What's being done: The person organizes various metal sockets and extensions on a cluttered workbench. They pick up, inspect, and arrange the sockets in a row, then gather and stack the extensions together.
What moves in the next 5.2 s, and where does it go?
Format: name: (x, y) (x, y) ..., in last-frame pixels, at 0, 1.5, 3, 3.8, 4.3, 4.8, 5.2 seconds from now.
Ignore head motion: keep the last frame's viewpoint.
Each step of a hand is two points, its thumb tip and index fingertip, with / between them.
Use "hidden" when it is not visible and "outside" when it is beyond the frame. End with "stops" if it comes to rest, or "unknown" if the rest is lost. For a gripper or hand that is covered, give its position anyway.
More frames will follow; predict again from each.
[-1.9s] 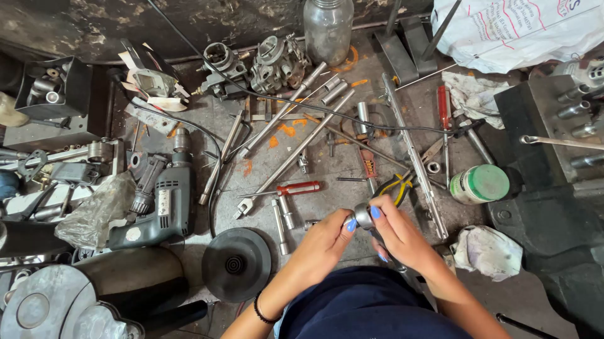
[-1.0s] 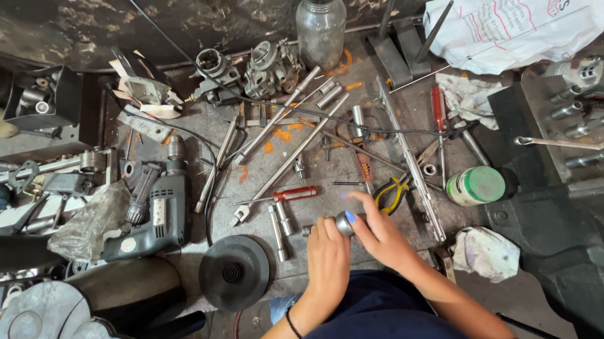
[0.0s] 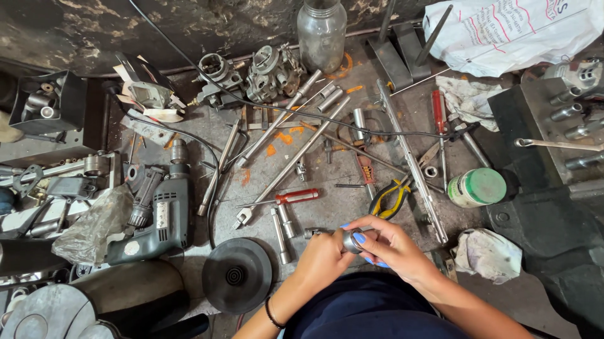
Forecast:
chrome ratchet wrench: (374, 254) (394, 263) (395, 268) (396, 274) (404, 276) (397, 266) (392, 279)
short chrome socket: hidden (358, 230) (364, 242) (359, 242) (369, 251) hidden hidden
left hand: (353, 250)/(341, 246) (357, 241)/(355, 222) (368, 254)/(359, 246) (360, 253)/(363, 237) (357, 256)/(351, 265) (358, 229)/(363, 233) (365, 232)/(355, 247)
right hand: (357, 239)/(346, 230) (382, 219)/(378, 245) (389, 227)/(376, 250) (388, 241)/(375, 252) (398, 244)/(383, 259) (386, 228)/(380, 241) (380, 254)/(361, 242)

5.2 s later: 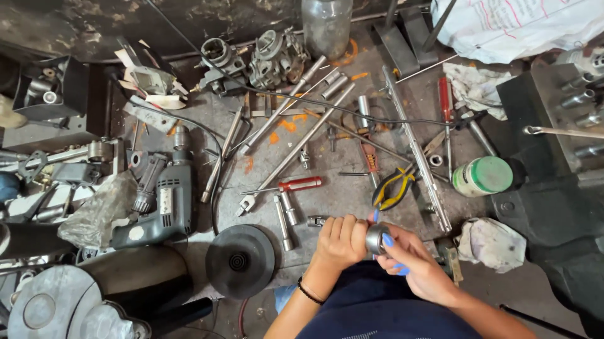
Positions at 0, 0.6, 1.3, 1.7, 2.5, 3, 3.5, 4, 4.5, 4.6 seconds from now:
chrome ratchet wrench: (396, 266) (390, 259) (384, 239) (366, 221) (370, 219) (372, 223) (373, 223) (368, 224) (373, 224) (374, 225)
left hand: (370, 219)/(361, 233) (366, 217)/(354, 231) (358, 218)/(378, 191) (352, 168)/(362, 170) (359, 167)/(370, 167) (357, 166)/(370, 167) (361, 174)/(362, 176) (348, 157)/(348, 184) (342, 167)/(353, 183) (342, 167)/(353, 183)
right hand: (385, 241)/(366, 229) (377, 236)/(364, 237) (386, 207)/(367, 211) (369, 177)/(356, 184) (371, 182)/(371, 180) (369, 177)/(374, 180) (374, 179)/(364, 170) (367, 184)/(358, 169) (362, 196)/(360, 180) (363, 195)/(360, 182)

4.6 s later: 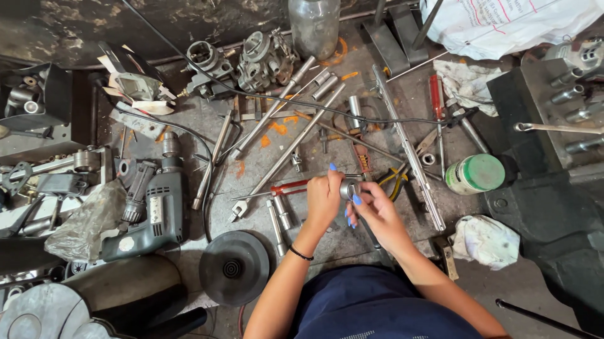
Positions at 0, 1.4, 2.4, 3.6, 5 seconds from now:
chrome ratchet wrench: (368, 229) (374, 237) (392, 243) (394, 252) (378, 241)
left hand: (335, 171)/(346, 186) (346, 171)/(352, 197) (370, 212)/(375, 190) (360, 193)/(360, 205) (347, 237)/(334, 219)
right hand: (356, 199)/(353, 185) (359, 196)/(361, 220) (401, 192)/(397, 224) (407, 199)/(397, 233) (335, 232)/(358, 244)

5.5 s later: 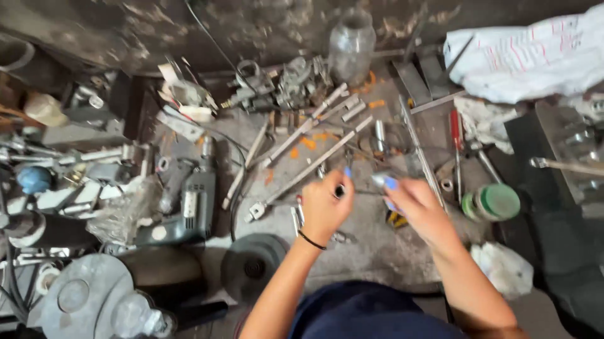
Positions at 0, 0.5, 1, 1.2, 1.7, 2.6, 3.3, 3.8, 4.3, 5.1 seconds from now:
chrome ratchet wrench: (411, 209) (365, 220) (363, 230) (363, 230) (363, 230) (363, 230) (363, 230) (353, 224) (395, 164) (412, 153)
short chrome socket: (339, 191) (315, 225) (331, 243) (332, 240) (376, 152) (316, 141) hidden hidden hidden hidden
metal rail with sockets: (424, 168) (424, 168) (424, 168) (434, 173) (446, 164) (388, 203) (350, 267) (314, 266) (326, 284) (332, 295)
left hand: (347, 180)/(344, 186) (326, 214)/(324, 227) (345, 235)/(339, 249) (348, 229)/(342, 245) (394, 146)/(380, 123) (308, 124)/(324, 109) (272, 233)/(274, 237) (239, 260)/(240, 263) (243, 279)/(241, 275) (248, 304)/(250, 301)
right hand: (389, 181)/(390, 199) (338, 194)/(348, 203) (417, 191)/(431, 182) (438, 212)/(441, 186) (454, 197)/(456, 185) (420, 240)/(407, 234) (392, 259)/(376, 287) (354, 238)/(366, 248) (392, 165)/(392, 171) (317, 257)/(294, 257)

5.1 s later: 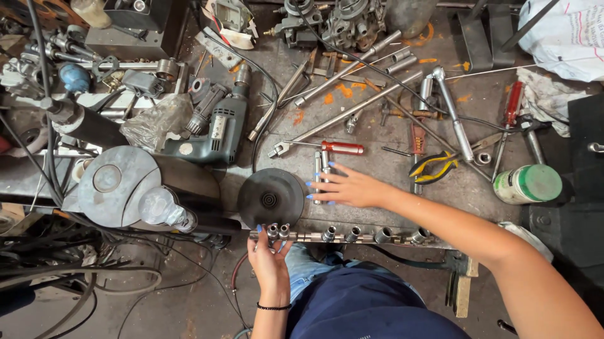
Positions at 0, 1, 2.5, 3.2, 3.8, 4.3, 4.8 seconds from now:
short chrome socket: hidden (308, 185) (369, 187) (408, 174) (445, 186) (484, 184) (504, 204)
metal rail with sockets: (344, 236) (386, 180) (399, 192) (399, 192) (399, 192) (404, 193) (411, 200)
short chrome extension bar: (318, 177) (341, 160) stops
deep chrome socket: (326, 165) (342, 137) stops
left hand: (262, 229)/(264, 227) (316, 166)/(287, 152) (355, 180)/(376, 172) (395, 162)/(397, 175) (450, 172)/(437, 181) (396, 199)/(400, 182) (399, 188)/(401, 183)
right hand: (334, 202)/(311, 197) (392, 186)/(392, 179) (395, 191)/(396, 172) (410, 184)/(417, 169) (437, 197)/(447, 175) (480, 196)/(500, 169) (497, 212)/(518, 185)

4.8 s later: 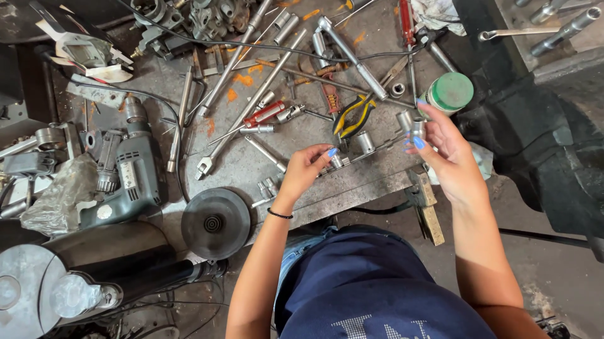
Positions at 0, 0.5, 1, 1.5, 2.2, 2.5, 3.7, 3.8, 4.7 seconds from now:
short chrome socket: (418, 131) (417, 142) (401, 152) (379, 154) (391, 149) (423, 136) (322, 164) (313, 163) (298, 164)
metal rail with sockets: (347, 160) (355, 146) (372, 138) (346, 145) (343, 161) (343, 163) (335, 161) (330, 162) (332, 167)
left hand: (331, 154)/(333, 148) (330, 144)/(336, 139) (336, 143)/(340, 135) (330, 150)/(329, 140) (333, 161)/(334, 152) (332, 161)/(334, 152) (311, 191)/(304, 158) (293, 191)/(293, 167) (281, 193)/(270, 182)
right hand: (415, 141)/(422, 106) (414, 155)/(416, 130) (397, 163)/(403, 136) (375, 165)/(381, 142) (385, 159)/(392, 136) (416, 143)/(425, 121) (324, 168)/(320, 152) (313, 170)/(309, 156) (301, 172)/(295, 159)

